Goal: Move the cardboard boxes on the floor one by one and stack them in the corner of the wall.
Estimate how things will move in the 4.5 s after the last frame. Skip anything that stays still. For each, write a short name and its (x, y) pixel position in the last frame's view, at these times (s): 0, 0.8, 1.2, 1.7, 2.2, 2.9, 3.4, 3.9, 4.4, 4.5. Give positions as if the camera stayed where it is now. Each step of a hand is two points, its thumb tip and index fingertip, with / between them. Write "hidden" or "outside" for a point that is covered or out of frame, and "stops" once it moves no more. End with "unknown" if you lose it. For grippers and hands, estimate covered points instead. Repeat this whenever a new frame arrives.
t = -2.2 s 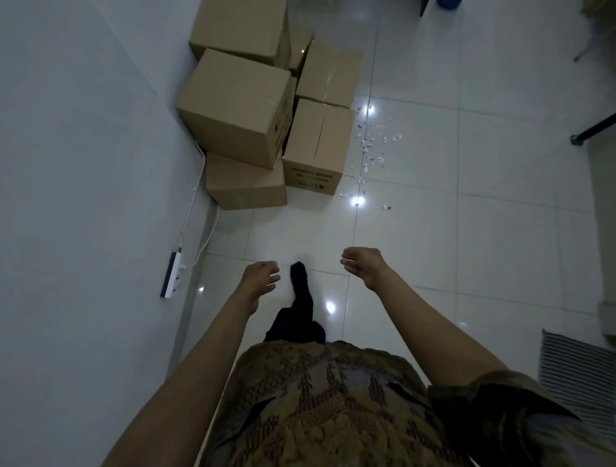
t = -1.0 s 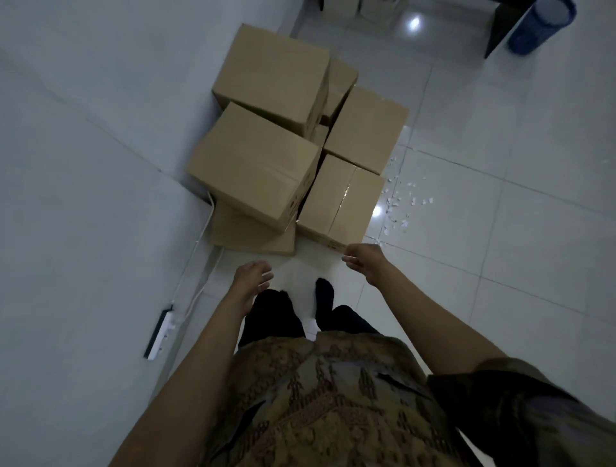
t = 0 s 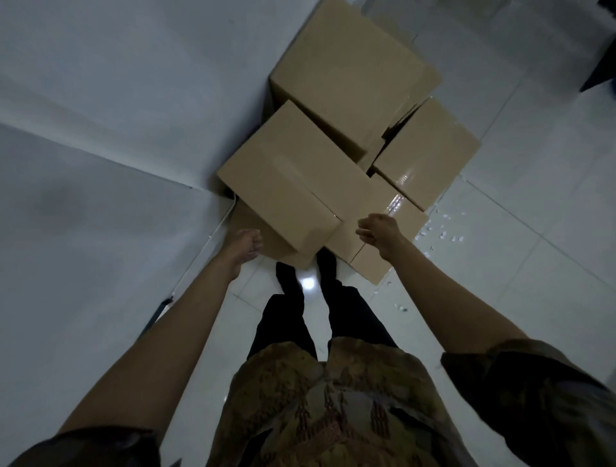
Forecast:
taped brown cardboard box: (294, 178) (290, 175) (290, 180) (294, 189) (292, 241) (240, 399) outside outside outside outside
left hand: (259, 232)/(259, 235) (281, 205)/(269, 203) (282, 214)/(258, 206) (292, 234)/(263, 228) (287, 305)/(256, 293) outside outside outside outside outside
right hand: (359, 224)/(363, 218) (350, 186)/(359, 178) (350, 187)/(364, 185) (367, 208)/(370, 204) (359, 269)/(364, 262) (306, 453)/(308, 414) outside outside outside outside

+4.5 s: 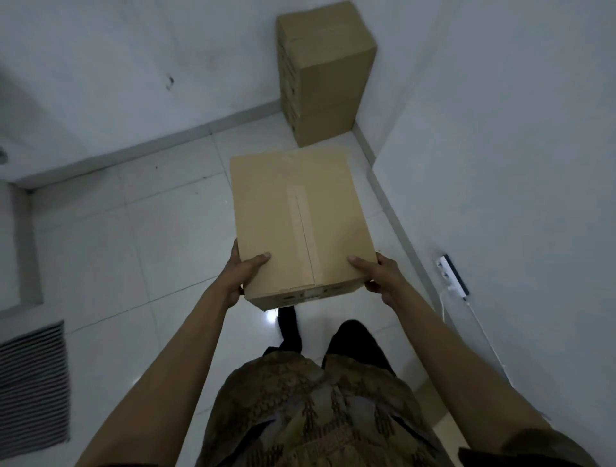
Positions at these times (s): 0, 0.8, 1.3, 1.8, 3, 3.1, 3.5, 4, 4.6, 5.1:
taped brown cardboard box: (302, 226) (277, 165) (268, 125) (286, 56) (316, 29) (321, 25) (338, 12) (348, 14) (337, 15) (337, 15)
left hand: (270, 253)/(251, 238) (240, 148)/(223, 143) (216, 87)/(203, 87) outside outside outside outside outside outside/(272, 1) (280, 31)/(282, 40)
right hand: (350, 257)/(356, 256) (310, 149)/(318, 155) (283, 93)/(292, 102) (267, 30)/(276, 36) outside/(302, 14) outside/(304, 9) outside outside (294, 19)/(285, 27) (287, 58)/(282, 63)

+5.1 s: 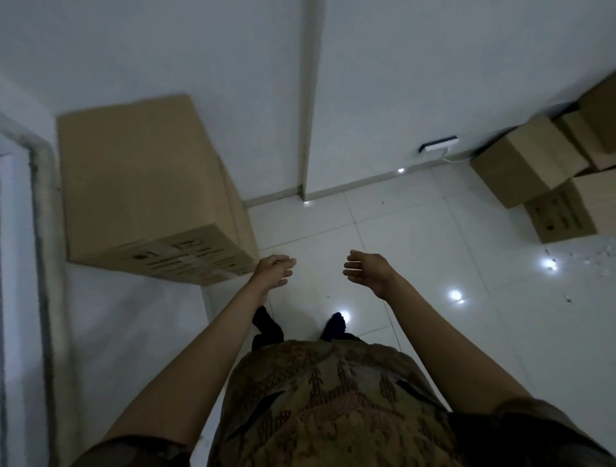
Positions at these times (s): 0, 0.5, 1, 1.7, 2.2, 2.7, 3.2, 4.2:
left hand: (296, 261)/(292, 260) (385, 259)/(380, 256) (465, 212)/(458, 212) (539, 194)/(529, 195) (597, 176)/(589, 178) outside outside outside
right hand: (350, 254)/(346, 262) (445, 278)/(440, 282) (509, 249)/(505, 253) (584, 231)/(575, 236) outside outside outside outside

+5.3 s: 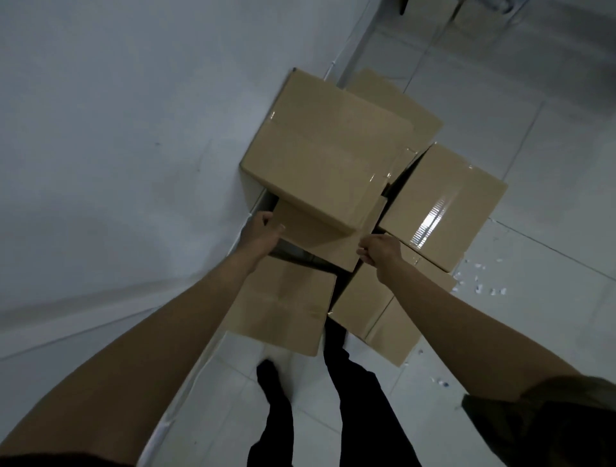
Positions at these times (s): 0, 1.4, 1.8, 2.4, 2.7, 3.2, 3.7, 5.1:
taped brown cardboard box: (327, 149) (334, 219) (327, 276) (271, 375) outside outside outside outside
left hand: (282, 224)/(270, 213) (287, 249)/(268, 231) (277, 336)/(250, 313) outside outside outside outside outside
right hand: (360, 243)/(361, 241) (380, 269)/(393, 259) (384, 330)/(399, 315) outside/(345, 442) outside outside outside outside

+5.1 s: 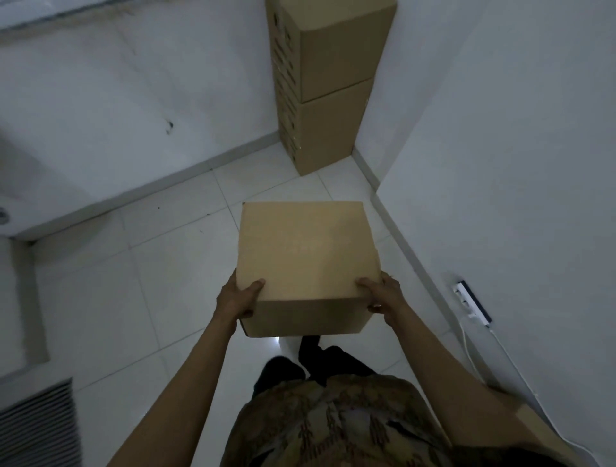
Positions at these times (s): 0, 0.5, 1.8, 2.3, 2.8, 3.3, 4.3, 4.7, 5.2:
taped brown cardboard box: (307, 265) (296, 202) (329, 150) (329, 166) (344, 176) (342, 180) (348, 163) stops
left hand: (263, 278)/(243, 268) (247, 191)/(233, 188) (302, 122)/(286, 141) (303, 154)/(296, 163) (308, 154)/(302, 155) (306, 163)/(299, 161) (312, 147)/(315, 146) (315, 139)/(314, 145) (331, 114)/(332, 119)
right hand: (357, 278)/(368, 274) (340, 203)/(353, 206) (377, 136)/(376, 137) (368, 156)/(365, 155) (363, 173)/(376, 178) (345, 186)/(354, 188) (349, 168)/(355, 174) (346, 156)/(344, 156) (365, 132)/(363, 129)

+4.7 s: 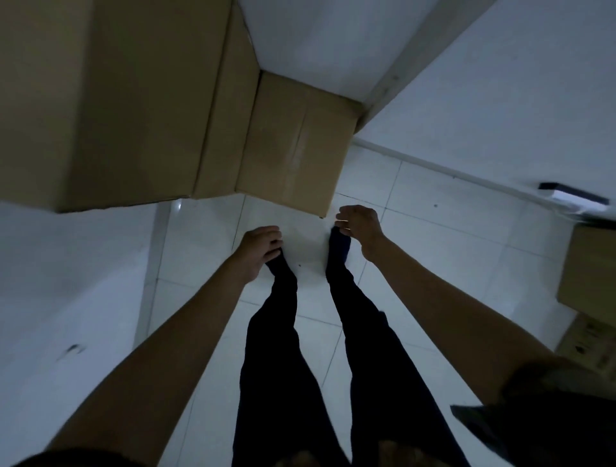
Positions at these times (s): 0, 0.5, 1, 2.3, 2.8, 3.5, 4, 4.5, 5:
left hand: (279, 235)/(280, 233) (319, 268)/(320, 261) (344, 280)/(346, 272) outside outside outside outside outside outside
right hand: (344, 214)/(339, 215) (412, 246)/(410, 252) (430, 302)/(420, 297) outside outside outside outside outside outside

